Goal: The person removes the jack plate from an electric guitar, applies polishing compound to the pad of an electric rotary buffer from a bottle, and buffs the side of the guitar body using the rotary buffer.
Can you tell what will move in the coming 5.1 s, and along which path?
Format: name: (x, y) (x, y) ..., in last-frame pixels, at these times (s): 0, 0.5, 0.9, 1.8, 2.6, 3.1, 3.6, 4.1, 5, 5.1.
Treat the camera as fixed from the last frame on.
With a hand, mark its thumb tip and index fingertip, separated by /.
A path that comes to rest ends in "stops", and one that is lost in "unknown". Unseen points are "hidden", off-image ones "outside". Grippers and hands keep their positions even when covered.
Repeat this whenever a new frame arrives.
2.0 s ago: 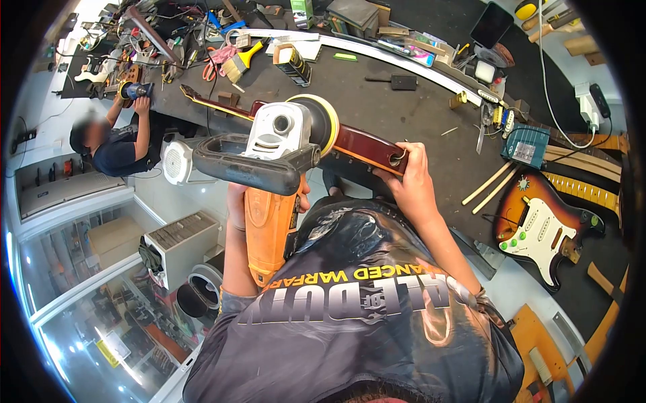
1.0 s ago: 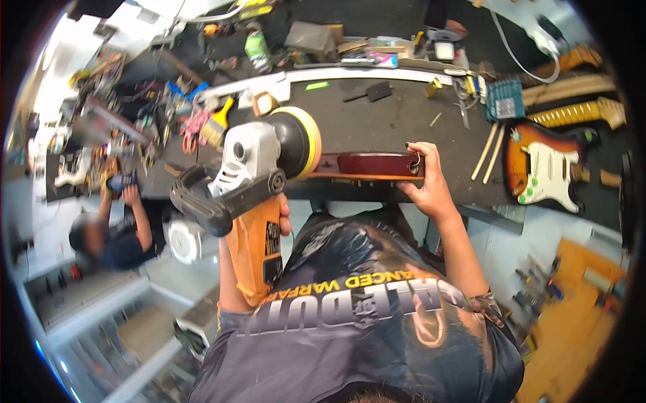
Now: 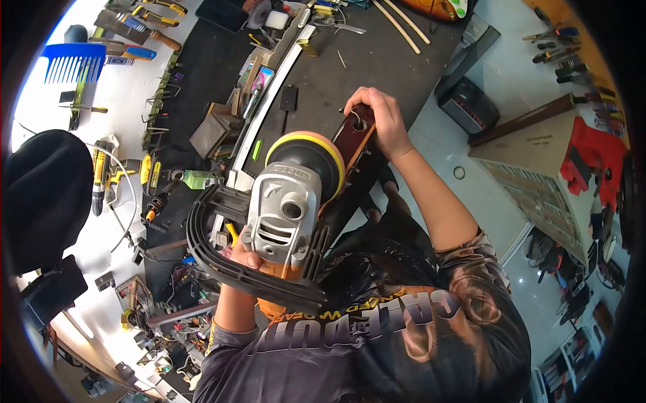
orange and silver rotary buffer: (283, 224) (278, 225) (281, 229) (273, 218) (264, 214) (279, 221) (282, 218) (283, 217) (280, 212) (279, 207)
dark red electric guitar: (345, 156) (344, 160) (344, 159) (347, 159) (354, 146) (357, 135) (358, 135) (356, 135) (353, 135) (351, 137)
left hand: (251, 257)/(268, 219) (252, 261)/(266, 221) (256, 266)/(272, 219) (243, 248)/(258, 211) (205, 235)/(242, 215) (224, 233)/(243, 247) (242, 234)/(250, 213) (242, 241)/(251, 217) (227, 234)/(246, 245) (226, 236)/(249, 238)

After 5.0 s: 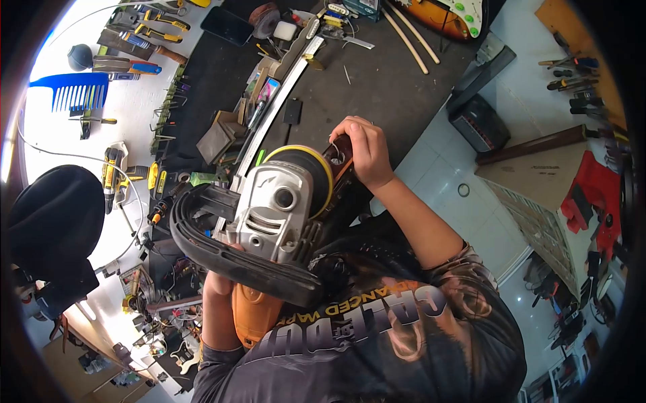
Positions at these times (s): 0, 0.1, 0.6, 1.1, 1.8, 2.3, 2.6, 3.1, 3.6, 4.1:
orange and silver rotary buffer: (268, 232) (267, 228) (258, 226) (270, 223) (271, 269) (305, 312) (314, 334) (293, 309) (279, 280) (284, 273)
dark red electric guitar: (338, 169) (337, 171) (322, 178) (336, 175) (308, 203) (298, 218) (296, 226) (304, 209) (311, 199) (326, 190)
left hand: (220, 249)/(237, 258) (219, 251)/(239, 253) (210, 247)/(232, 242) (228, 238)/(248, 235) (249, 289)/(260, 269) (295, 330)/(298, 303) (309, 353)/(309, 325) (286, 331)/(295, 294) (270, 303)/(287, 268) (270, 296)/(286, 259)
right hand: (354, 123)/(339, 140) (353, 123)/(338, 140) (350, 121)/(335, 137) (355, 125)/(341, 141) (350, 121)/(338, 140) (340, 125)/(331, 141) (332, 130)/(314, 134) (364, 153)/(318, 140) (363, 147)/(328, 142) (357, 148)/(332, 145)

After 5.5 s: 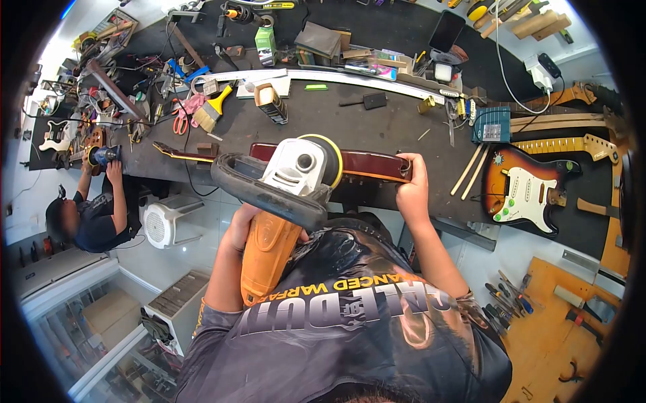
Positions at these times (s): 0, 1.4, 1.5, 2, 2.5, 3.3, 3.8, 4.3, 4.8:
orange and silver rotary buffer: (285, 197) (324, 203) (316, 202) (339, 211) (347, 225) (373, 227) stops
dark red electric guitar: (348, 164) (367, 170) (361, 170) (371, 174) (385, 182) (392, 182) (394, 181) (390, 177) (391, 175)
left hand: (257, 198)/(300, 192) (290, 206)/(332, 194) (276, 207)/(326, 195) (307, 219)/(351, 198) (326, 242)/(334, 217) (364, 257)/(351, 228) (373, 258)/(354, 228) (367, 262)/(353, 231) (379, 252)/(346, 219)
right hand: (401, 181)/(398, 158) (403, 183)/(399, 164) (402, 183)/(398, 166) (401, 184)/(396, 166) (398, 189)/(397, 171) (397, 188)/(394, 172) stops

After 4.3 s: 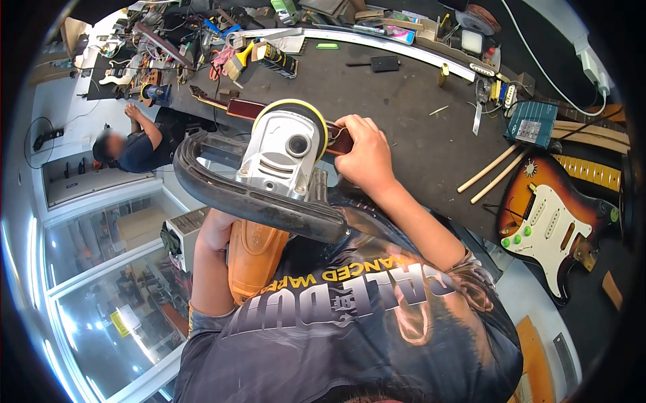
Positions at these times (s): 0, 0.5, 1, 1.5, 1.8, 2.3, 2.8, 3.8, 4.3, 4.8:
orange and silver rotary buffer: (275, 184) (276, 184) (276, 186) (277, 189) (278, 190) (283, 193) (277, 190) (237, 176) (226, 167) (248, 175)
dark red electric guitar: (334, 138) (337, 137) (337, 135) (337, 135) (335, 136) (339, 134) (338, 136) (316, 138) (298, 133) (326, 142)
left hand: (237, 208)/(257, 180) (249, 202)/(260, 168) (246, 208)/(260, 170) (252, 210)/(261, 172) (250, 212)/(260, 175) (259, 211)/(262, 175) (244, 203)/(259, 171) (191, 183)/(258, 165) (183, 168)/(249, 161) (206, 178)/(252, 162)

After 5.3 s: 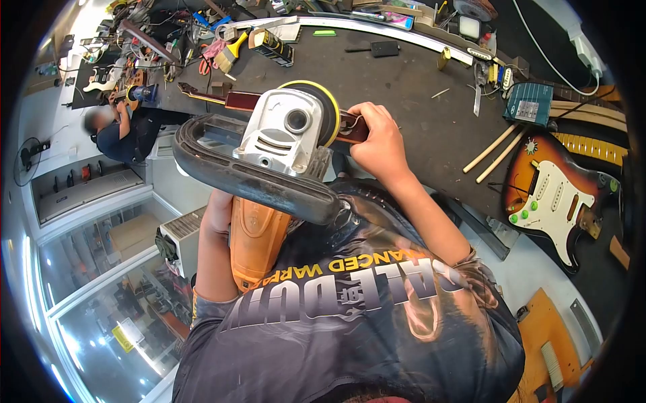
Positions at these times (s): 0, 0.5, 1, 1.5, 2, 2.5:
orange and silver rotary buffer: (273, 162) (251, 157) (233, 149) (243, 147) (261, 148) (232, 142)
dark red electric guitar: (346, 126) (328, 127) (317, 120) (329, 113) (348, 114) (311, 102)
left hand: (227, 176)/(261, 156) (204, 156)/(272, 150) (189, 143)/(257, 135) (196, 138)/(266, 136) (222, 153)/(273, 142) (192, 138)/(255, 137)
right hand: (358, 138)/(353, 118) (361, 143)/(352, 121) (365, 142)/(356, 118) (366, 134)/(357, 112) (367, 130)/(359, 106) (368, 128)/(360, 105)

